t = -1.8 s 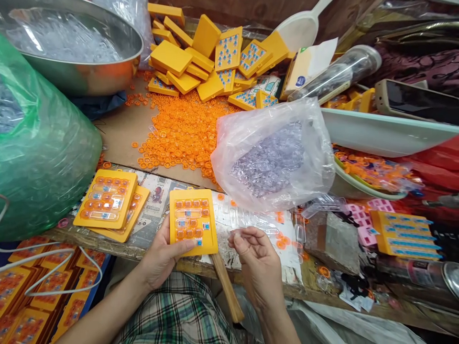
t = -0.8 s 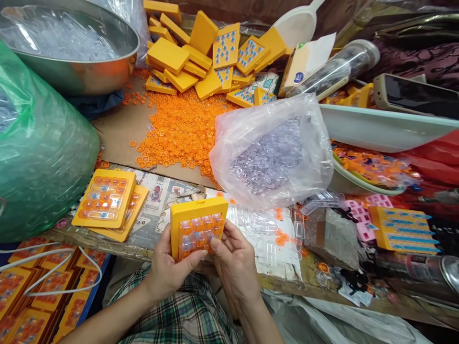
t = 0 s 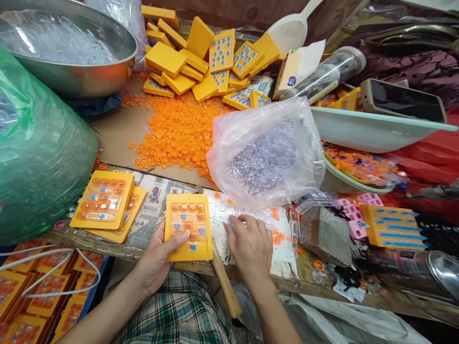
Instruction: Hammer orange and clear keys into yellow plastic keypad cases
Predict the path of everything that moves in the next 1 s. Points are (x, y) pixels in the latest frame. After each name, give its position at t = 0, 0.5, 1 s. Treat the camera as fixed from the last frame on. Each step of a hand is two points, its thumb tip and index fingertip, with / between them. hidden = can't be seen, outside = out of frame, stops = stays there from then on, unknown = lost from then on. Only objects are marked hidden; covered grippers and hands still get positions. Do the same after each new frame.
long clear plastic key: (227, 219) (227, 222) (196, 245)
left hand: (188, 230)/(183, 211) (189, 241)/(185, 213) (198, 259)/(188, 222)
right hand: (228, 223)/(228, 218) (233, 233)/(227, 220) (202, 249)/(203, 244)

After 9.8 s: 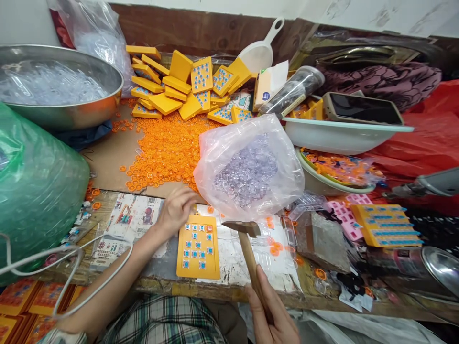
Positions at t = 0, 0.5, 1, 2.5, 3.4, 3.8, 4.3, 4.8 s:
wooden-handled hammer: (250, 260) (244, 263) (226, 258) (246, 261) (219, 259) (250, 261) (244, 269) (248, 271)
left hand: (195, 203)/(200, 200) (192, 209)/(198, 205) (202, 229)/(204, 213) (195, 195)/(200, 197) (188, 221)/(190, 205) (195, 194)/(199, 197) (213, 239)/(218, 217) (208, 238)/(215, 216)
right hand: (249, 292)/(251, 265) (245, 294)/(250, 267) (238, 290)/(233, 261) (246, 289)/(250, 264) (226, 282)/(223, 255) (246, 285)/(251, 263) (248, 301)/(250, 275) (252, 304)/(254, 278)

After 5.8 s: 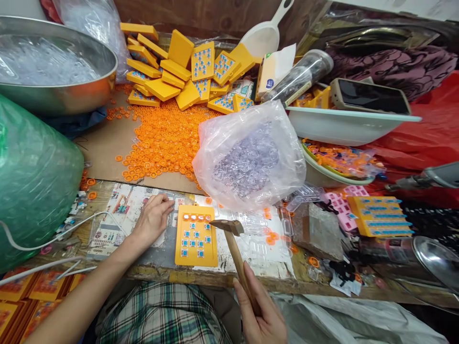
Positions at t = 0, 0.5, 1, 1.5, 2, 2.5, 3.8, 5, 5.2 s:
wooden-handled hammer: (237, 259) (241, 261) (243, 263) (244, 259) (247, 259) (234, 269) (249, 266) (233, 264) (229, 242)
left hand: (170, 207)/(176, 205) (192, 223)/(197, 202) (210, 227)/(213, 202) (197, 199)/(203, 193) (192, 192)/(198, 190) (196, 234)/(201, 221) (158, 177)/(161, 177) (168, 215)/(170, 204) (144, 177)/(145, 176)
right hand: (238, 287)/(242, 263) (241, 289)/(246, 265) (245, 291)/(248, 268) (243, 286)/(247, 262) (244, 284)/(251, 263) (239, 299)/(241, 276) (245, 290)/(254, 267) (233, 287)/(236, 259) (228, 262)/(231, 238)

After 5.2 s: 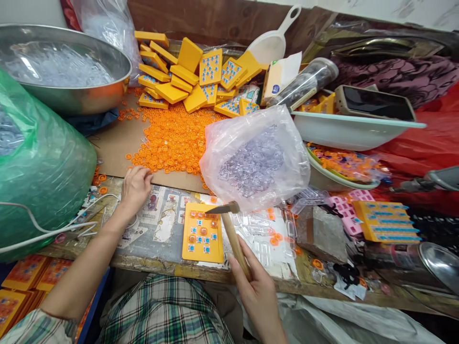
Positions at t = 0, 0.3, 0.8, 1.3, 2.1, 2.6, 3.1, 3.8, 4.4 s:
wooden-handled hammer: (234, 241) (219, 236) (241, 262) (229, 266) (249, 262) (244, 265) (230, 270) (228, 268) (237, 274)
left hand: (153, 175)/(153, 174) (151, 175)/(154, 173) (167, 204)/(169, 203) (191, 241)/(195, 218) (145, 178)/(147, 174) (142, 176)/(143, 175) (208, 244)/(211, 221) (166, 182)/(167, 181) (171, 206)/(174, 196)
right hand: (232, 259)/(236, 237) (219, 249)/(221, 229) (242, 286)/(247, 261) (232, 293)/(234, 267) (243, 284)/(252, 262) (241, 286)/(248, 265) (242, 297)/(241, 272) (241, 299)/(236, 269) (243, 301)/(243, 274)

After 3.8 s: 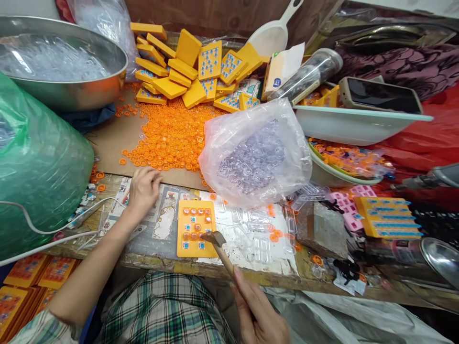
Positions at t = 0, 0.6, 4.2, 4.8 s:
wooden-handled hammer: (227, 265) (236, 270) (246, 255) (239, 253)
left hand: (164, 179)/(165, 178) (169, 203)/(172, 193) unknown
right hand: (240, 294)/(235, 265) (242, 296)/(242, 270) (235, 269)/(249, 254) (228, 266)/(243, 250)

